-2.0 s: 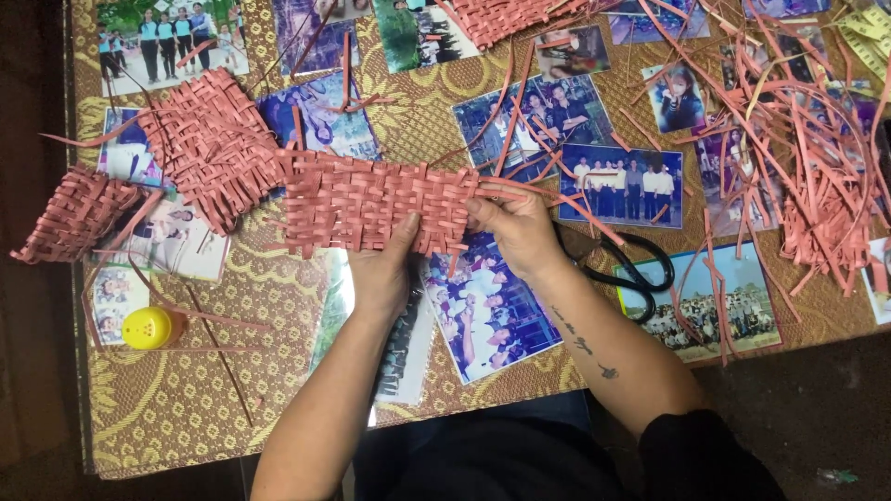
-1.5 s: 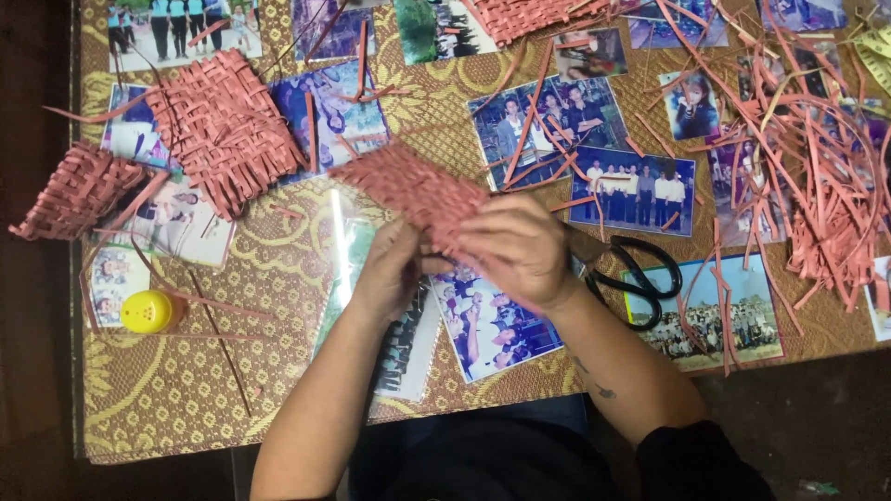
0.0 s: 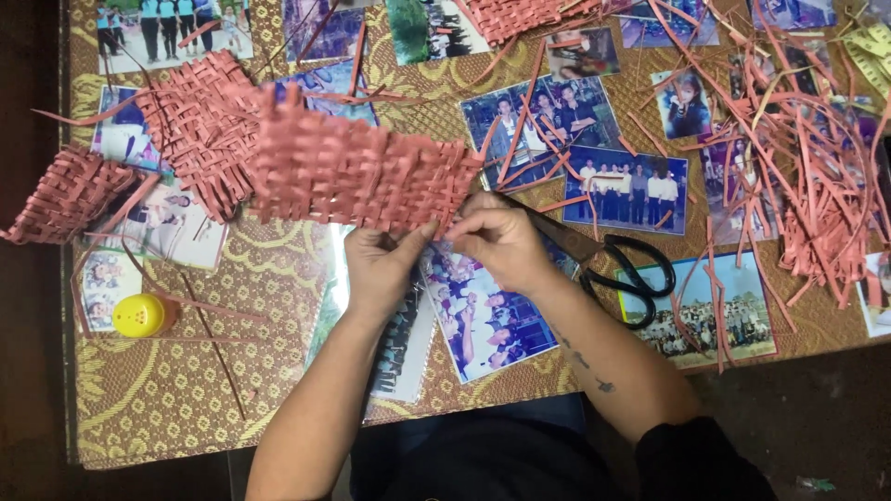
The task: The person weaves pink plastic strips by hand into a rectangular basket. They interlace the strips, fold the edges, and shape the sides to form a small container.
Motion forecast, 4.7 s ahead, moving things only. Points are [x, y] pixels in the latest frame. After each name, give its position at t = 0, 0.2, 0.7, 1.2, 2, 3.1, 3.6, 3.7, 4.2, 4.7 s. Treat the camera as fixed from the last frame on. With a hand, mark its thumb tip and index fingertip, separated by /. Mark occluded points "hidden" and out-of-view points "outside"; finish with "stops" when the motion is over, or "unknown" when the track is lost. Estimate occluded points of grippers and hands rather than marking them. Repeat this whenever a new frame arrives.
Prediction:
pink woven rectangular basket piece: [365, 173] [381, 157] [379, 159] [386, 161] [371, 197] [384, 207] [377, 195] [377, 195] [367, 199] [379, 204]
left hand: [437, 217]/[427, 216] [437, 229]/[426, 216] [431, 224]/[422, 221] [434, 220]/[423, 228] [446, 215]/[435, 238] [450, 217]/[433, 206] [429, 220]/[417, 205] [426, 226]/[416, 212] [427, 222]/[417, 216] [442, 222]/[431, 213]
right hand: [447, 245]/[448, 234] [461, 213]/[461, 220] [449, 227]/[450, 229] [455, 228]/[462, 227] [463, 226]/[464, 227] [454, 235]/[457, 236] [470, 238]/[467, 226] [469, 242]/[464, 226] [461, 233]/[458, 228] [464, 242]/[464, 241]

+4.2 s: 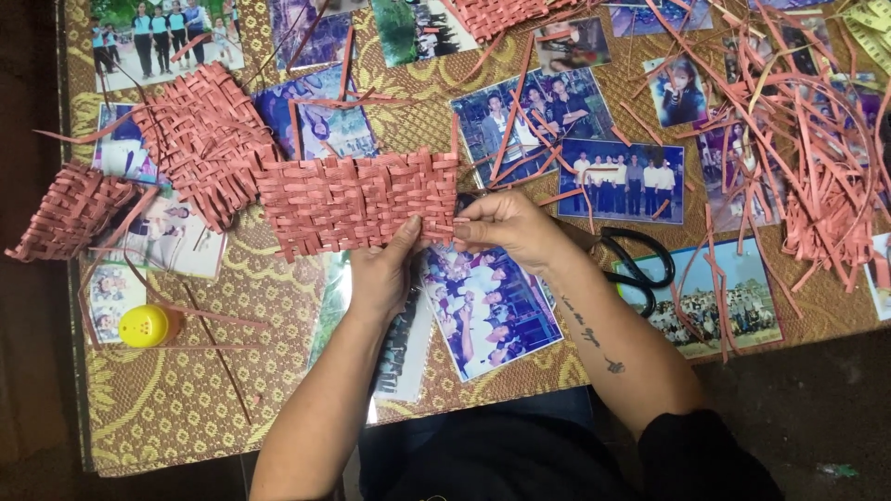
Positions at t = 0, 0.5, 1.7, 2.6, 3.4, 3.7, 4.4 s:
pink woven rectangular basket piece: [359, 202] [371, 207] [372, 191] [368, 201] [377, 194] [380, 189] [400, 166]
left hand: [420, 222]/[410, 217] [434, 222]/[424, 213] [414, 212]/[423, 210] [420, 221]/[422, 215] [418, 219]/[429, 225] [400, 204]/[423, 230] [395, 209]/[429, 232]

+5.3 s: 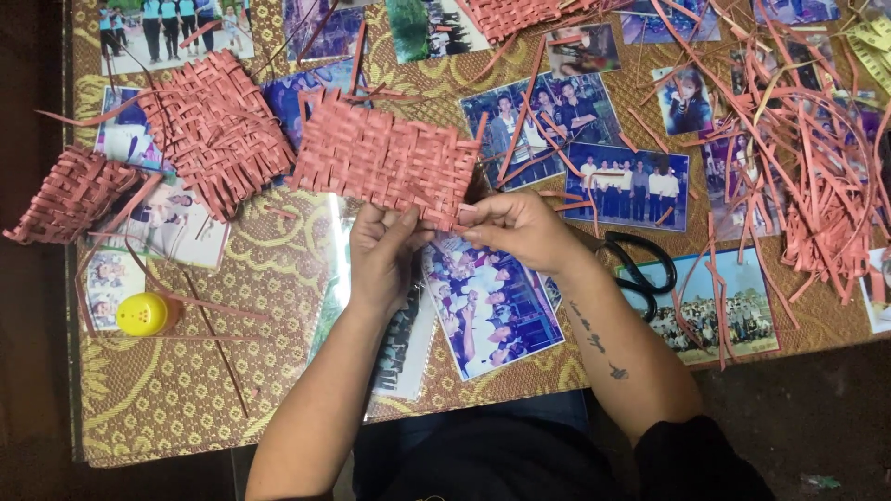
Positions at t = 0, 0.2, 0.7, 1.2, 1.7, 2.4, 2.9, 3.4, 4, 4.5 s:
pink woven rectangular basket piece: [386, 159] [385, 156] [403, 157] [401, 189] [407, 186] [415, 194] [408, 189] [403, 184] [377, 172] [389, 181]
left hand: [411, 211]/[402, 211] [410, 205]/[407, 209] [438, 218]/[435, 224] [427, 223]/[436, 228] [428, 215]/[443, 235] [438, 223]/[440, 237] [435, 217]/[437, 220] [428, 217]/[433, 217] [394, 196]/[409, 206] [409, 208]/[429, 217]
right hand: [464, 236]/[457, 219] [457, 234]/[452, 216] [450, 220]/[443, 202] [449, 225]/[441, 223] [457, 227]/[458, 232] [467, 226]/[466, 230] [466, 223]/[465, 221] [460, 224]/[462, 220] [467, 206]/[475, 193] [466, 211]/[466, 206]

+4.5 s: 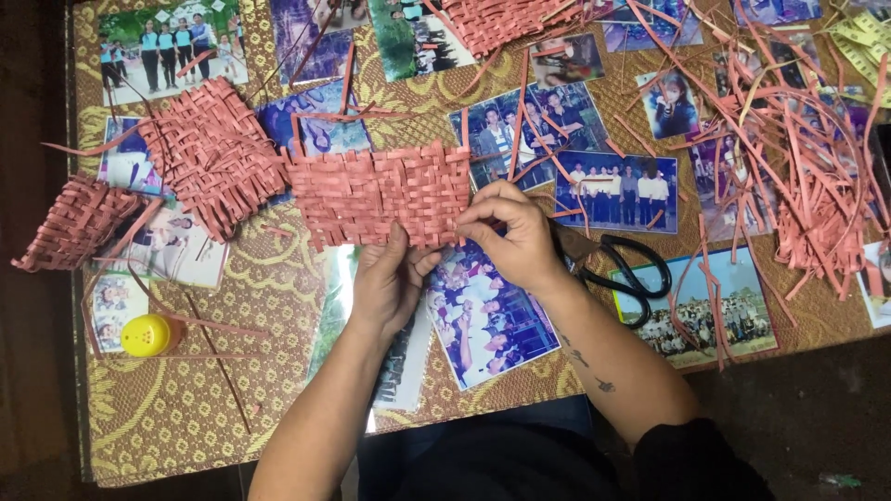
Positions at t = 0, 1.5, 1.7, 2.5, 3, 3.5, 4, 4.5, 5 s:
pink woven rectangular basket piece: [380, 196] [389, 191] [392, 173] [427, 163] [436, 160] [406, 159] [382, 195] [393, 201] [395, 199]
left hand: [400, 221]/[420, 229] [410, 220]/[410, 231] [407, 218]/[410, 231] [461, 248]/[448, 246] [456, 250]/[452, 266] [461, 249]/[448, 263] [441, 248]/[438, 259] [419, 230]/[439, 258] [424, 236]/[426, 227]
right hand: [456, 223]/[456, 218] [437, 237]/[437, 233] [434, 241]/[433, 240] [445, 229]/[447, 232] [451, 228]/[453, 232] [444, 243]/[448, 227] [439, 247]/[431, 240] [449, 245]/[443, 242] [452, 231]/[457, 231]

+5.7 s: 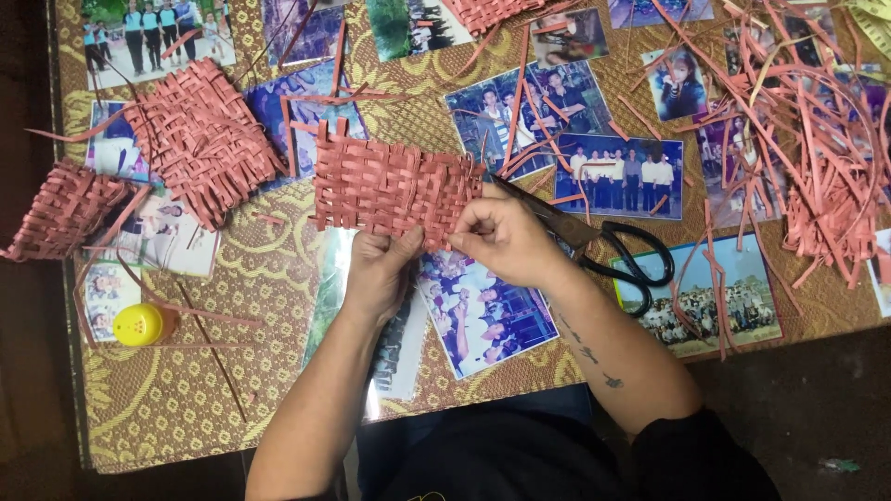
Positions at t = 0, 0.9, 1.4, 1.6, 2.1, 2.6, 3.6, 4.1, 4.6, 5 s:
left hand: [425, 223]/[423, 213] [422, 219]/[418, 203] [407, 216]/[405, 217] [410, 223]/[409, 220] [413, 229]/[411, 213] [420, 231]/[414, 211] [402, 226]/[400, 216] [408, 232]/[409, 224] [408, 224]/[406, 214] [411, 221]/[408, 212]
right hand: [453, 238]/[456, 235] [453, 228]/[458, 221] [444, 228]/[456, 222] [447, 235]/[447, 215] [445, 233]/[445, 218] [443, 234]/[443, 223] [452, 237]/[458, 233] [452, 244]/[463, 249] [440, 235]/[458, 246] [438, 240]/[446, 240]

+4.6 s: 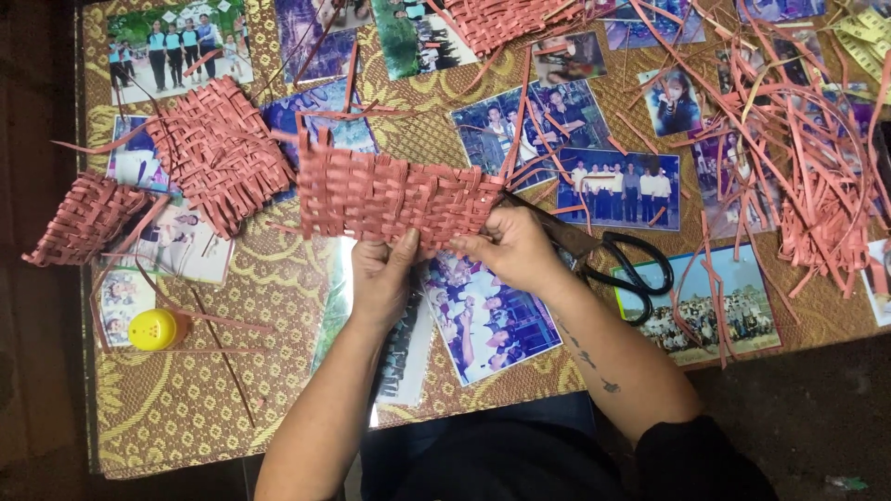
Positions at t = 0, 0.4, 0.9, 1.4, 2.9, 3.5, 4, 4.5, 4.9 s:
pink woven rectangular basket piece: [397, 199] [394, 190] [380, 199] [386, 202] [341, 214] [337, 230] [338, 223] [326, 234] [329, 226]
left hand: [415, 232]/[414, 222] [418, 229]/[415, 220] [421, 222]/[404, 193] [426, 245]/[415, 210] [416, 217]/[428, 219] [436, 245]/[435, 248] [435, 244]/[431, 238] [423, 224]/[415, 217] [429, 234]/[428, 233]
right hand: [446, 242]/[464, 253] [445, 246]/[452, 247] [469, 216]/[462, 215] [469, 240]/[465, 247] [433, 253]/[430, 244] [444, 247]/[437, 255] [443, 255]/[437, 253] [433, 256]/[434, 252] [427, 258]/[420, 260]

